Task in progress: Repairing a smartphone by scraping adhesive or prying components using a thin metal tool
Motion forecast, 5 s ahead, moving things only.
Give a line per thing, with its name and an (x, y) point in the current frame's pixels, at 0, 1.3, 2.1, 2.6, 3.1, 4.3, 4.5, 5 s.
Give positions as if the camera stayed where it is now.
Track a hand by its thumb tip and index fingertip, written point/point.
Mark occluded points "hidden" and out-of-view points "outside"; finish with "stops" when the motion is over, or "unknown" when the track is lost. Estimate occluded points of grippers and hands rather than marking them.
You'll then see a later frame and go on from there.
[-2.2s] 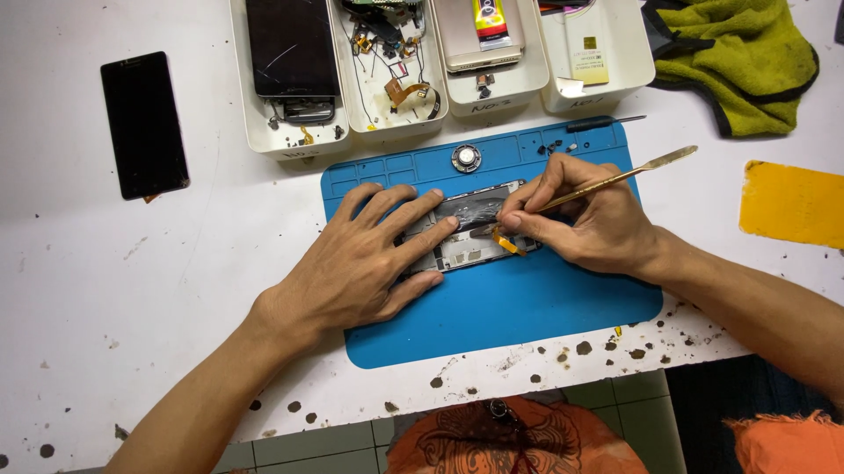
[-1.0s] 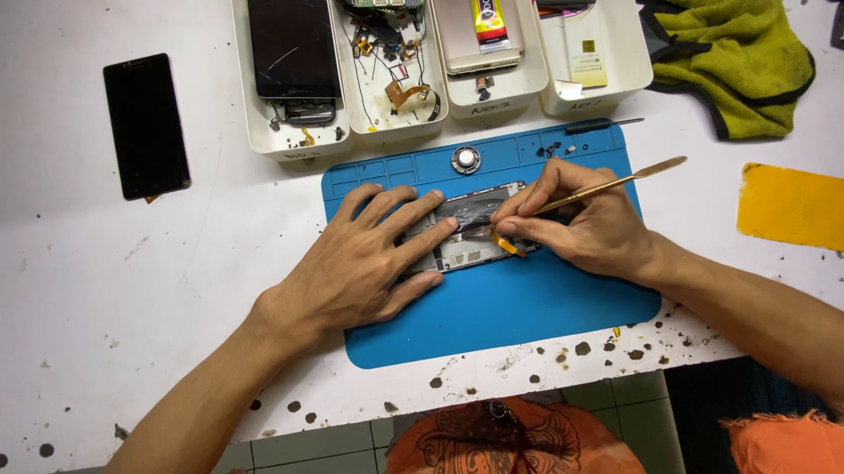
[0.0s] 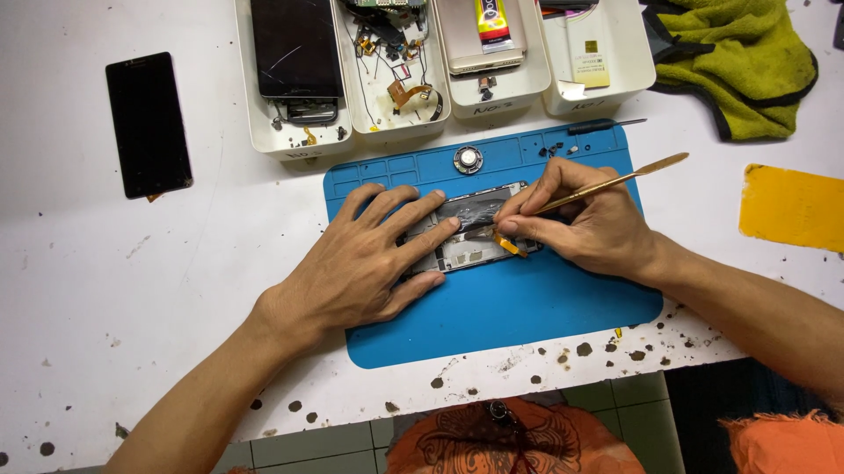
thin gold metal spatula tool: (579, 196) (582, 198) (588, 192) (589, 192) (589, 196) (588, 180) stops
left hand: (443, 278)/(457, 223) (445, 279)/(457, 223) (446, 280)/(457, 224) (445, 280)/(457, 224) (445, 280)/(457, 224) (445, 280)/(458, 224) (444, 279)/(458, 224) (454, 227)/(449, 219)
right hand: (508, 230)/(529, 216) (509, 230)/(532, 218) (512, 224)/(537, 212) (512, 222)/(540, 213) (510, 226)/(537, 215) (515, 219)/(539, 205) (518, 214)/(545, 198) (517, 208)/(543, 195)

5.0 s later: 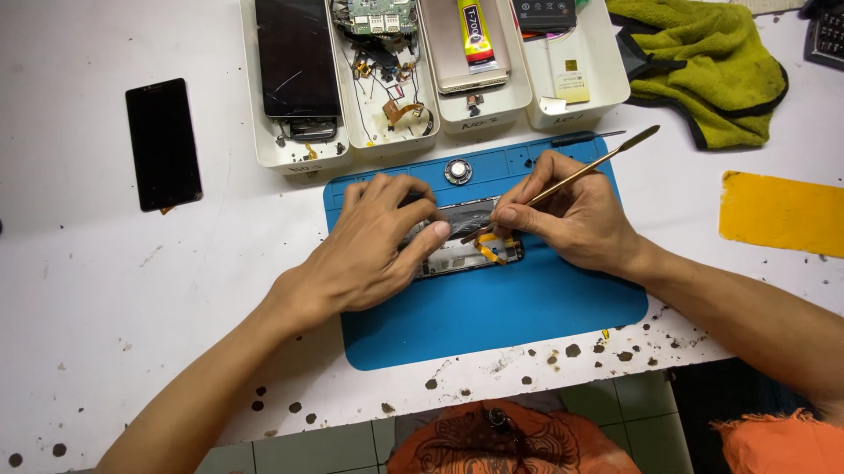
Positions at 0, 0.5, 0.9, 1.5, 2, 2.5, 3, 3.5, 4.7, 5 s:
left hand: (443, 233)/(440, 227) (449, 243)/(449, 234) (466, 256)/(468, 255) (401, 237)/(400, 251) (416, 260)/(426, 228) (431, 278)/(436, 228) stops
right hand: (503, 215)/(527, 203) (504, 213)/(522, 204) (503, 227)/(522, 214) (503, 214)/(517, 199) (496, 215)/(508, 201) (501, 211)/(515, 198) (495, 223)/(513, 213) stops

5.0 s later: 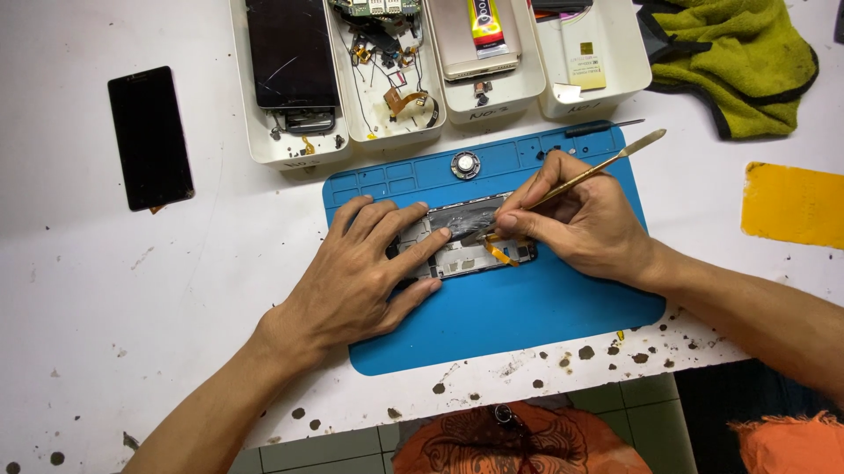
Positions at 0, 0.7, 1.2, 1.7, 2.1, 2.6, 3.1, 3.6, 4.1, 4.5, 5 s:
thin gold metal spatula tool: (566, 187) (565, 189) (578, 175) (566, 185) (565, 190) (564, 190) (566, 191) (567, 186) (565, 186) (570, 162) (592, 175)
left hand: (440, 285)/(446, 231) (440, 286)/(445, 231) (440, 287)/(445, 232) (440, 287)/(445, 232) (440, 287)/(445, 232) (440, 287)/(445, 233) (440, 287)/(445, 232) (440, 286)/(445, 232) (440, 287)/(445, 232) (443, 289)/(446, 229) (470, 266)/(453, 219)
right hand: (505, 222)/(527, 204) (504, 224)/(526, 208) (515, 217)/(537, 192) (498, 227)/(535, 195) (496, 231)/(535, 202) (495, 232)/(532, 202) (495, 231)/(535, 201) (496, 226)/(534, 197) (496, 227)/(533, 199) (519, 196)/(552, 167) (517, 219)/(547, 188)

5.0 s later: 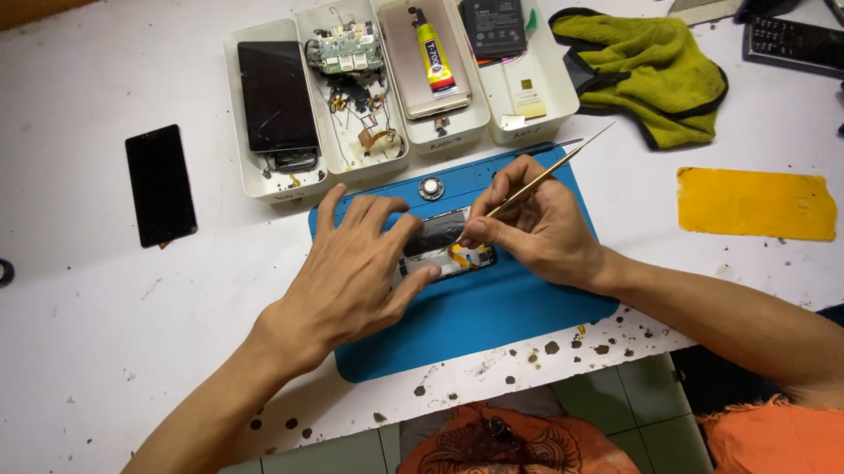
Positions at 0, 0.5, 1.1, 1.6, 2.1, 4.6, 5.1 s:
thin gold metal spatula tool: (530, 186) (669, 89) (688, 15) hidden hidden hidden hidden
green and dark grey microfiber cloth: (646, 74) (646, 74) (646, 74) (682, 72) (740, 226) (769, 268) (608, 314)
left hand: (438, 272)/(421, 232) (426, 252)/(408, 259) (367, 256)/(369, 242) (360, 254)/(355, 246) (380, 287)/(388, 275) (622, 243)/(660, 216) (470, 320)/(469, 294)
right hand: (473, 228)/(495, 200) (581, 120)/(581, 106) (660, 41)/(690, 11) (713, 13)/(788, 32) (744, 317)/(771, 277) unknown

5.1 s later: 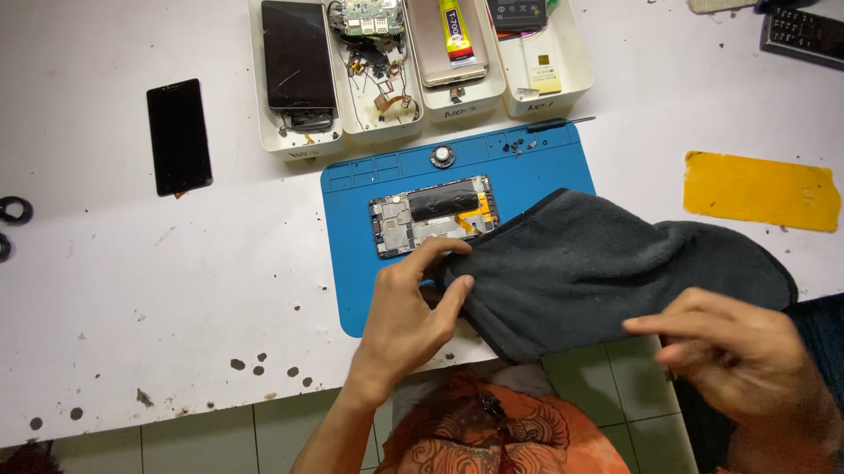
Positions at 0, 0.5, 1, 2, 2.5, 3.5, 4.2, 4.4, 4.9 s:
thin gold metal spatula tool: hidden (598, 280) (516, 291) (526, 265) stops
green and dark grey microfiber cloth: (607, 274) (599, 261) (572, 260) (551, 243) stops
left hand: (472, 279)/(472, 255) (448, 273)/(442, 255) (439, 256)/(440, 238) (460, 278)/(448, 234) (460, 274)/(453, 231) (443, 299)/(444, 246) (417, 242)/(410, 210) (416, 241)/(417, 203) (410, 239)/(436, 221)
right hand: (669, 360)/(633, 328) (534, 294)/(514, 273) (474, 281)/(461, 255) (484, 265)/(464, 241) (481, 266)/(463, 242) (486, 281)/(466, 243) (489, 267)/(477, 245) stops

